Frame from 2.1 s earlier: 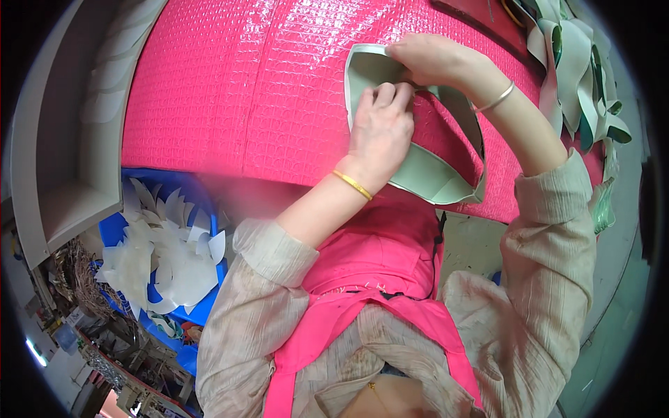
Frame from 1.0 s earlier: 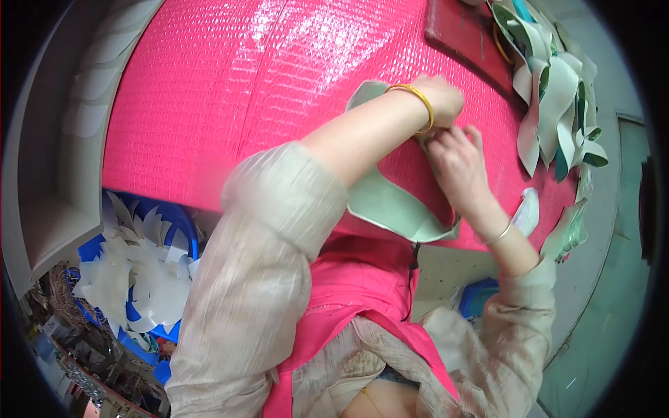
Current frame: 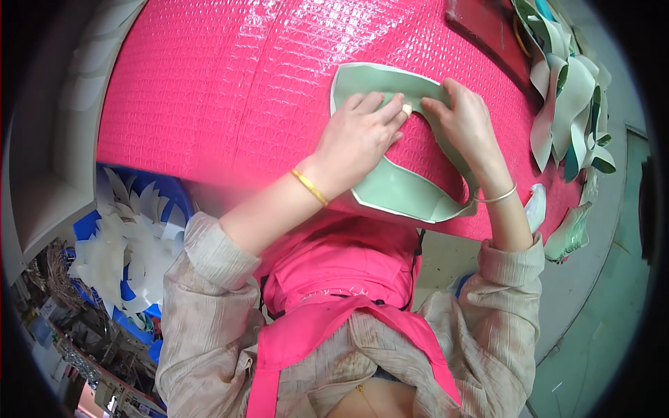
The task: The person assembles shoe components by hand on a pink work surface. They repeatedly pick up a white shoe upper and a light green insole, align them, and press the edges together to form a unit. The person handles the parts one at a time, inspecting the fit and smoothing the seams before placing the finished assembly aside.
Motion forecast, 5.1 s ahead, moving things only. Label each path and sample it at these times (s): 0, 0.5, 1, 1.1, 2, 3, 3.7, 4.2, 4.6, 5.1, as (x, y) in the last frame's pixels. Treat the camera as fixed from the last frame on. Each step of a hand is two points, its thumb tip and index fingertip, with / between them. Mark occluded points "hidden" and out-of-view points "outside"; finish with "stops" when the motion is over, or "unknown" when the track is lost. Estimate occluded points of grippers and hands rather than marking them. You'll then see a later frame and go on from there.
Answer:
light green shoe upper: (402, 157) (408, 156) (415, 151) (412, 151) (399, 148) (394, 124) (449, 91) (388, 81) (402, 79) (413, 93)
left hand: (396, 138)/(404, 110) (409, 135)/(414, 112) (411, 136)/(419, 113) (414, 135)/(425, 112) (415, 143)/(431, 127) (376, 105)/(389, 74) (238, 62)/(293, 72) (357, 35)/(359, 33) (373, 28)/(375, 39) (405, 17)/(402, 33)
right hand: (428, 99)/(442, 97) (434, 112)/(448, 103) (443, 118)/(451, 104) (444, 118)/(448, 102) (449, 184)/(437, 145) (408, 130)/(406, 83) (507, 142)/(499, 111) (402, 135)/(413, 135) (382, 117)/(394, 138) (407, 141)/(410, 163)

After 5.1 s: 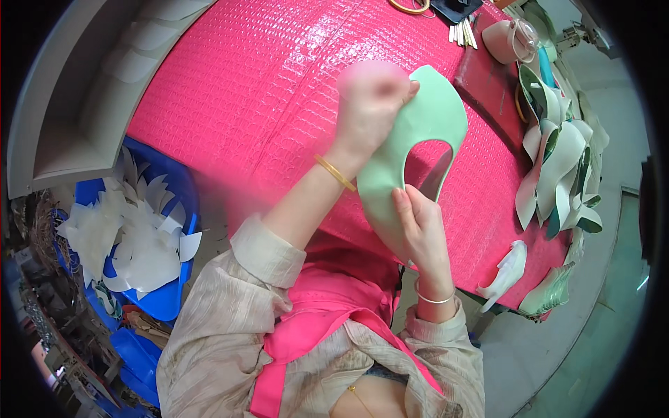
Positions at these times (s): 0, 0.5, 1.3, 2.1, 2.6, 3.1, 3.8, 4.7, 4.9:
light green shoe upper: (408, 144) (387, 146) (431, 147) (433, 158) (449, 164) (394, 181) (390, 176) (385, 182) (386, 181)
left hand: (412, 81)/(408, 94) (396, 67)/(393, 78) (430, 185)/(422, 185) (394, 153)/(400, 131) (442, 184)/(447, 165) (343, 219)/(360, 203) (369, 211)/(369, 198) (337, 204)/(346, 198) (323, 205)/(336, 199)
right hand: (397, 182)/(397, 202) (371, 216)/(379, 226) (479, 143)/(458, 136) (497, 121)/(491, 97) (471, 190)/(491, 165) (404, 237)/(407, 205) (390, 212)/(390, 198) (405, 227)/(392, 202) (401, 246)/(397, 207)

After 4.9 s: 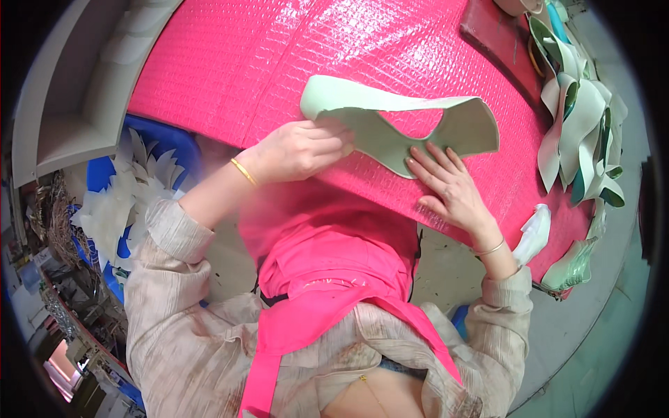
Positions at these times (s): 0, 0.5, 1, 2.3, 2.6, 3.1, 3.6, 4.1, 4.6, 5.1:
light green shoe upper: (395, 127) (398, 128) (427, 122) (609, 269) hidden hidden hidden hidden hidden hidden
white shoe upper with teal lining: hidden hidden hidden hidden hidden hidden (606, 142) (601, 115) (637, 224) (621, 226)
bunch of white and teal shoe uppers: (598, 152) (598, 152) (598, 152) (598, 152) (598, 152) (598, 152) (598, 152) (598, 152) (610, 163) (607, 183)
left hand: (328, 155)/(342, 147) (311, 159)/(336, 154) (408, 118)/(404, 111) (432, 97)/(434, 107) (465, 89)/(507, 134) (411, 106)/(466, 165) (553, 119)/(546, 119) (580, 136)/(584, 140) (569, 124)/(570, 124) (590, 177)/(614, 179)
right hand: (416, 201)/(410, 157) (388, 184)/(385, 140) (484, 153)/(486, 130) (593, 261)/(593, 266) (585, 263)/(581, 268) (537, 167)/(538, 147) (605, 116)/(610, 126) (611, 124)/(612, 114) unknown

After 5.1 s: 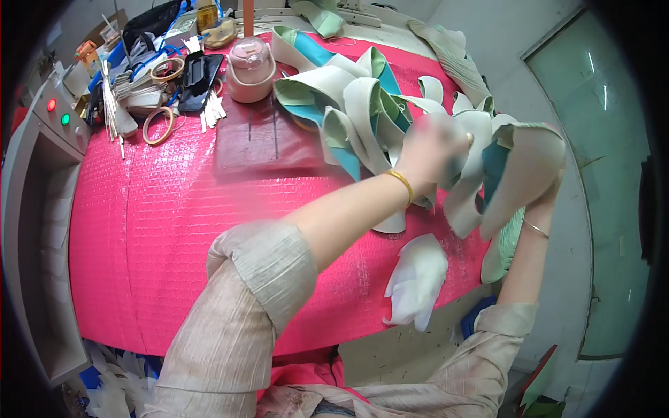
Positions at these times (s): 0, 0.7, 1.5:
white shoe upper with teal lining: (521, 169) (575, 238) (220, 299)
bunch of white and teal shoe uppers: (462, 157) (474, 159) (465, 200)
left hand: (442, 169)/(472, 137) (447, 169)/(468, 146) (191, 271)/(194, 244)
right hand: (545, 143)/(539, 125) (610, 254)/(610, 239) (294, 328)/(293, 305)

